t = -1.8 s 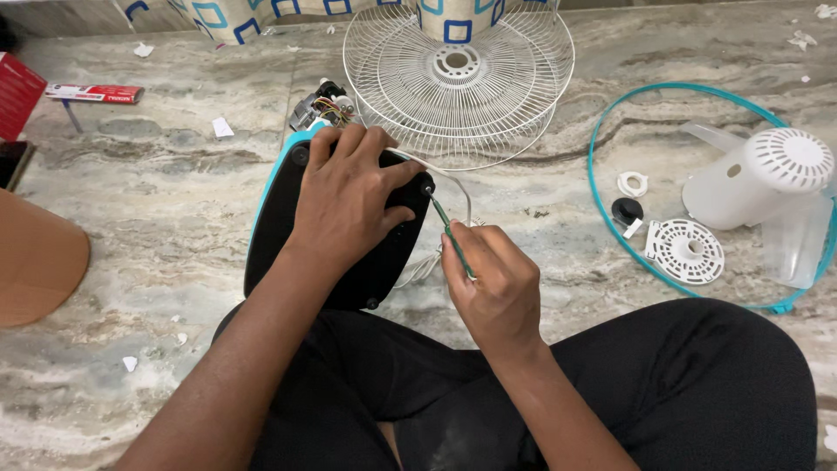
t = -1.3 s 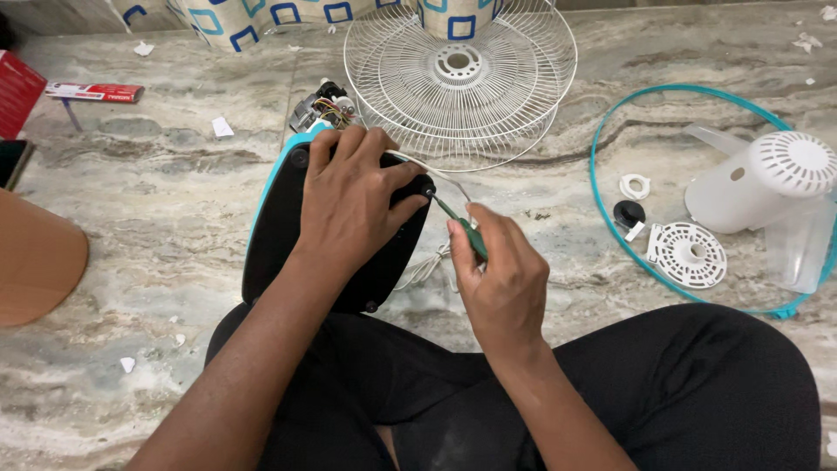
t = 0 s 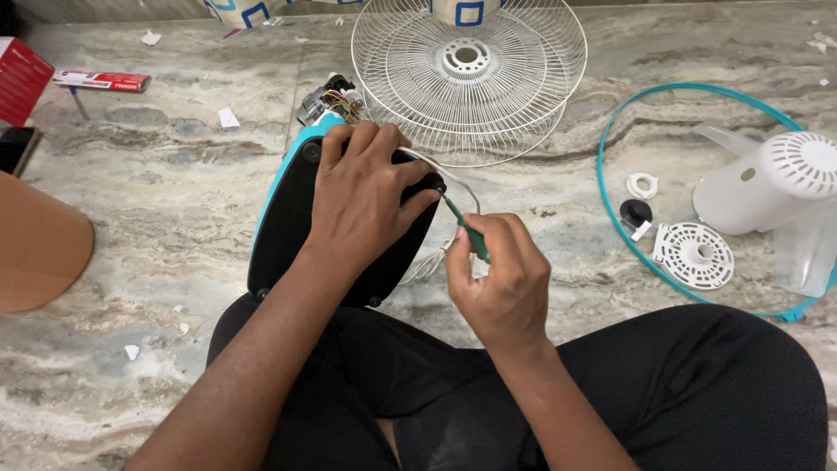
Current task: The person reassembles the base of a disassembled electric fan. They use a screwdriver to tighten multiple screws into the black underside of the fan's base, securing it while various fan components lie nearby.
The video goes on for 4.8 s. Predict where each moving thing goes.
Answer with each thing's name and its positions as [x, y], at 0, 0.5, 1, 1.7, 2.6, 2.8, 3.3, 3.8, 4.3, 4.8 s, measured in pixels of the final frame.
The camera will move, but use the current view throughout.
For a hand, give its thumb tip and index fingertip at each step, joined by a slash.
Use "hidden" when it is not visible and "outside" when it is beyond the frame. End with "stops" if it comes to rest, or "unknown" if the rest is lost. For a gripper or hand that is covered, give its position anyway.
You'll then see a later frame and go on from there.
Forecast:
right hand: [459, 229]/[467, 217] [454, 222]/[471, 235] [448, 238]/[462, 220] [451, 223]/[471, 213] [460, 212]/[472, 223] [455, 237]/[466, 222] [464, 224]/[473, 229] [455, 237]/[466, 225] [459, 241]/[467, 223] [463, 243]/[465, 227]

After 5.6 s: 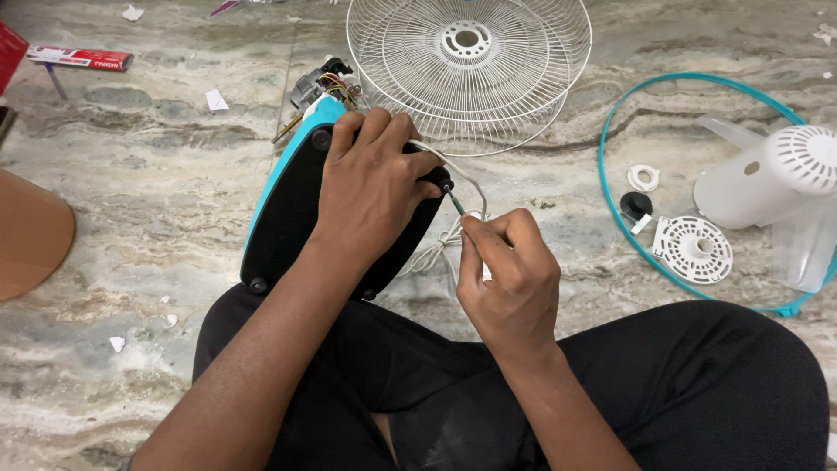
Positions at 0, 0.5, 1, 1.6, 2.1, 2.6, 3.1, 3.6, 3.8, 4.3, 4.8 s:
right hand: [463, 233]/[465, 217] [463, 233]/[469, 215] [467, 216]/[480, 218] [458, 222]/[474, 228] [462, 225]/[472, 219] [473, 208]/[482, 225] [465, 224]/[470, 218] [461, 223]/[467, 208] [463, 229]/[467, 209] [474, 221]/[480, 217] [465, 231]/[474, 215]

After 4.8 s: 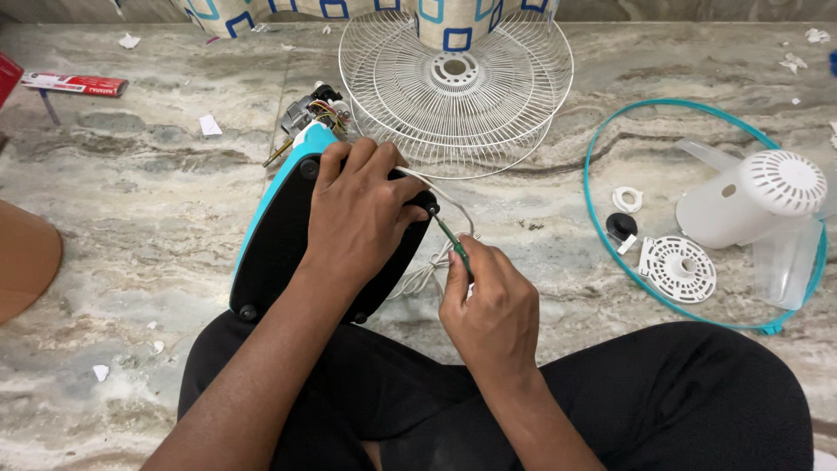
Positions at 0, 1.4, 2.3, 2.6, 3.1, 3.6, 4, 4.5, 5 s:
green screwdriver: [459, 250] [473, 254] [482, 238] [478, 238] [489, 233] [486, 255] [487, 250] [473, 242] [480, 242]
small metal screw: [433, 211] hidden hidden hidden hidden hidden hidden hidden [450, 227]
left hand: [420, 216]/[420, 188] [430, 219]/[427, 218] [436, 216]/[434, 215] [436, 226]/[431, 215] [442, 226]/[433, 212] [443, 225]/[440, 205] [440, 229]/[439, 201] [435, 222]/[437, 202] [441, 227]/[438, 202]
right hand: [454, 256]/[463, 241] [455, 253]/[459, 226] [448, 234]/[471, 225] [452, 235]/[470, 224] [452, 233]/[475, 221] [493, 243]/[478, 244] [475, 253]/[480, 237] [448, 230]/[455, 229] [455, 232]/[456, 240]

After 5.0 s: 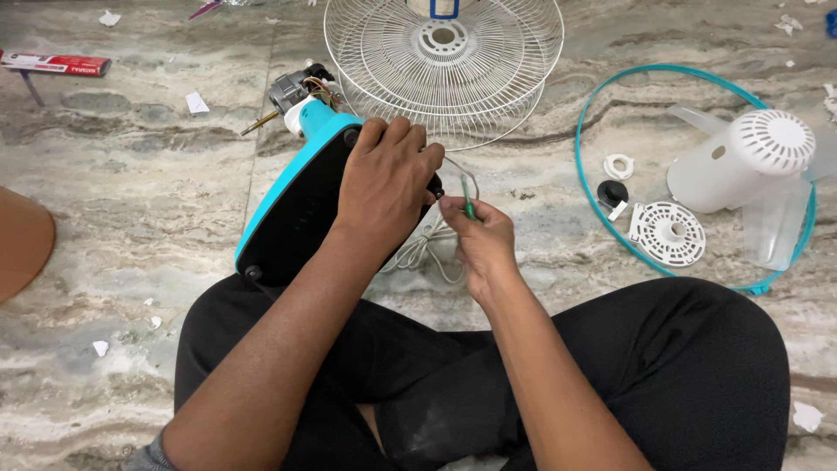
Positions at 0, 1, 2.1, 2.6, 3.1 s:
green screwdriver: [469, 209] [467, 234] [464, 232] [464, 232] [469, 226]
left hand: [430, 193]/[426, 168] [429, 197]/[425, 171] [430, 194]/[425, 173] [429, 194]/[425, 173] [423, 175]/[424, 175]
right hand: [445, 200]/[446, 208] [459, 240]/[462, 219] [461, 239]/[461, 220] [461, 237]/[461, 219] [468, 231]/[468, 214]

